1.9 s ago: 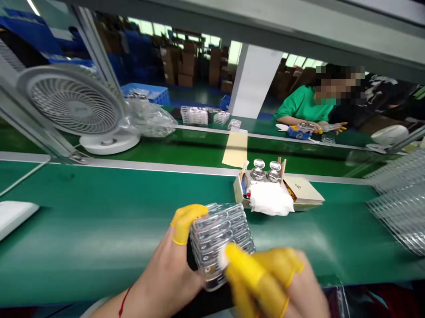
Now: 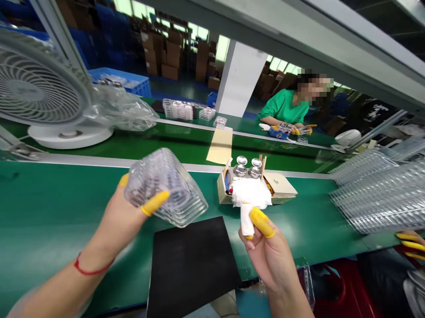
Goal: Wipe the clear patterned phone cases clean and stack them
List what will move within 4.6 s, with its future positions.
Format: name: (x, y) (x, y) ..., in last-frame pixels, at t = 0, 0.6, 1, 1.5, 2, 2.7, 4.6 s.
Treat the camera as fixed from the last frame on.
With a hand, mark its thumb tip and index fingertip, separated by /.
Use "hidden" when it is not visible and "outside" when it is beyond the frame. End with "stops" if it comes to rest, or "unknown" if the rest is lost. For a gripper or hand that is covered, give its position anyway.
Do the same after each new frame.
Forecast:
stack of clear phone cases: (166, 187) (192, 172) (188, 174) stops
clear flower-patterned phone case: hidden hidden hidden hidden (195, 220) (195, 241) (194, 250)
small white wiping cloth: (247, 219) (211, 232) (206, 227) (207, 233) (250, 224) (246, 226) (260, 171)
left hand: (174, 193)/(159, 173) (189, 173)/(182, 175) (179, 172)/(172, 176) (179, 183)/(180, 157) (167, 243)/(174, 194) (172, 266)/(173, 215) (170, 269)/(181, 228)
right hand: (259, 211)/(249, 216) (213, 232)/(209, 230) (211, 229)/(206, 227) (208, 233)/(206, 229) (247, 228)/(252, 225) (246, 226)/(251, 221) (262, 173)/(264, 169)

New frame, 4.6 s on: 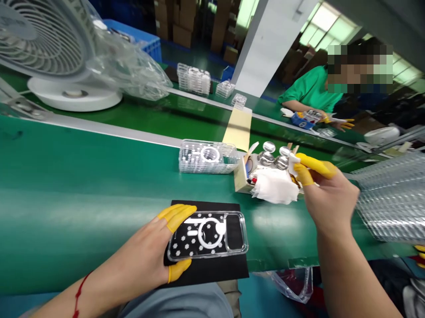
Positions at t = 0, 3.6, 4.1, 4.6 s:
small white wiping cloth: (292, 162) (266, 211) (249, 222) (247, 226)
right hand: (297, 163)/(297, 160) (270, 213)/(265, 205) (255, 223)/(250, 213) (251, 227)/(248, 218)

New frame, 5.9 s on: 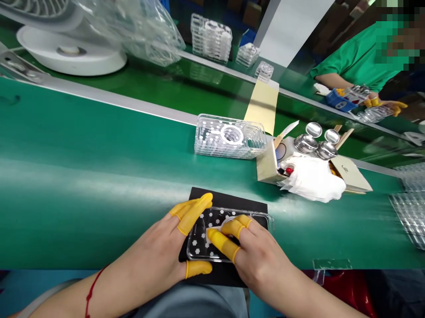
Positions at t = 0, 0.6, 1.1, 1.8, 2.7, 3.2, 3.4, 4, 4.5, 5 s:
clear flower-patterned phone case: (226, 234) (227, 235) (226, 237) (232, 236) (234, 235) (233, 234) (234, 233) (233, 233) (232, 220) (227, 231)
small white wiping cloth: (212, 232) (208, 227) (215, 236) (226, 251) (253, 237) (234, 237) (246, 215) (245, 248) (296, 213) (229, 210)
left hand: (205, 257)/(212, 209) (204, 258)/(211, 203) (206, 260)/(205, 194) (211, 258)/(211, 203) (211, 259)/(213, 202) (210, 257)/(213, 202) (210, 255)/(210, 201) (206, 252)/(209, 203) (214, 230)/(212, 189) (205, 259)/(206, 198)
right hand: (230, 247)/(218, 244) (236, 234)/(217, 231) (205, 233)/(197, 232) (248, 248)/(234, 254) (262, 238)/(243, 238) (254, 237)/(237, 239) (261, 214)/(254, 225) (257, 242)/(251, 250) (313, 213)/(301, 207) (239, 234)/(219, 225)

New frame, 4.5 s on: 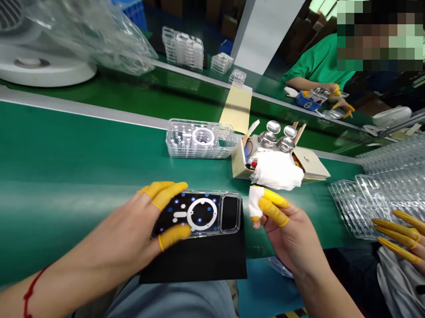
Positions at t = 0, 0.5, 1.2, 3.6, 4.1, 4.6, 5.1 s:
clear flower-patterned phone case: (198, 215) (204, 228) (206, 230) (91, 147) (77, 158) stops
clear flower-patterned phone case: hidden hidden hidden hidden (204, 157) (200, 234) (199, 234)
small white wiping cloth: (256, 201) (201, 208) (202, 246) (267, 136) (293, 137) (183, 252) (176, 235)
left hand: (184, 228)/(184, 190) (181, 260)/(175, 198) (180, 259)/(180, 205) (136, 155)/(121, 120) (182, 190)/(183, 132) (182, 267)/(181, 204) (185, 267)/(183, 206)
right hand: (267, 198)/(261, 195) (210, 228)/(192, 223) (224, 246)/(207, 240) (280, 138)/(273, 141) (297, 150)/(294, 142) (205, 237)/(187, 239) (200, 246)/(185, 245)

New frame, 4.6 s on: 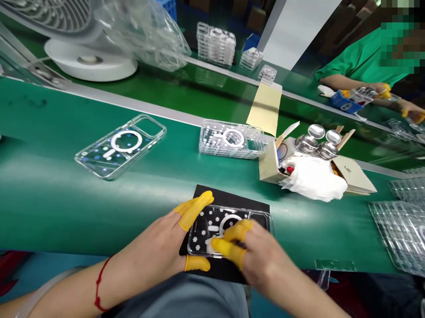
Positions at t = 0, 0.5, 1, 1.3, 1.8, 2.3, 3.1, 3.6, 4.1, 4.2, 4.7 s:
clear flower-patterned phone case: (228, 231) (228, 231) (229, 232) (228, 231) (227, 231) (229, 231) (229, 230) (229, 231) (225, 233) (224, 234) (229, 245)
small white wiping cloth: (212, 246) (205, 229) (223, 237) (226, 235) (223, 213) (238, 232) (237, 246) (245, 216) (223, 241) (211, 242) (208, 248)
left hand: (207, 259)/(213, 199) (211, 259)/(214, 202) (210, 256)/(215, 202) (211, 257)/(214, 203) (209, 257)/(211, 198) (211, 259)/(213, 202) (214, 256)/(213, 202) (212, 261)/(212, 201) (210, 271)/(216, 201) (209, 268)/(214, 198) (201, 262)/(218, 198)
right hand: (234, 235)/(216, 234) (230, 243)/(213, 239) (230, 243)/(218, 243) (232, 240)/(218, 236) (242, 221)/(224, 215) (247, 236)/(229, 233) (250, 258)/(231, 251) (258, 227)/(241, 224) (223, 245)/(227, 252) (217, 245)/(223, 249) (215, 253)/(224, 254)

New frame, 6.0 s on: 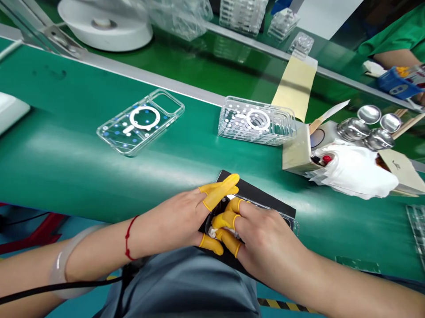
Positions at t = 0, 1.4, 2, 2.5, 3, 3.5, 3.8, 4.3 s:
clear flower-patterned phone case: (247, 225) (248, 223) (246, 207) (258, 204) (248, 204) stops
small white wiping cloth: (213, 232) (211, 234) (286, 215) (292, 217) (272, 202) (266, 195) (263, 197) (275, 208)
thin wooden stick: (398, 115) (398, 115) (398, 115) (398, 115) outside (294, 213) (292, 226) (341, 231)
left hand: (218, 248)/(241, 183) (224, 249)/(240, 183) (227, 235)/(242, 182) (312, 221)/(283, 207) (281, 202)/(262, 190) (281, 200)/(269, 182) (286, 200)/(272, 186) (290, 216)/(267, 195)
right hand: (232, 227)/(232, 242) (230, 230)/(230, 236) (287, 212)/(286, 209) (394, 170)/(382, 151) outside (294, 210)/(287, 190) (278, 211)/(275, 183) (307, 226)/(291, 208)

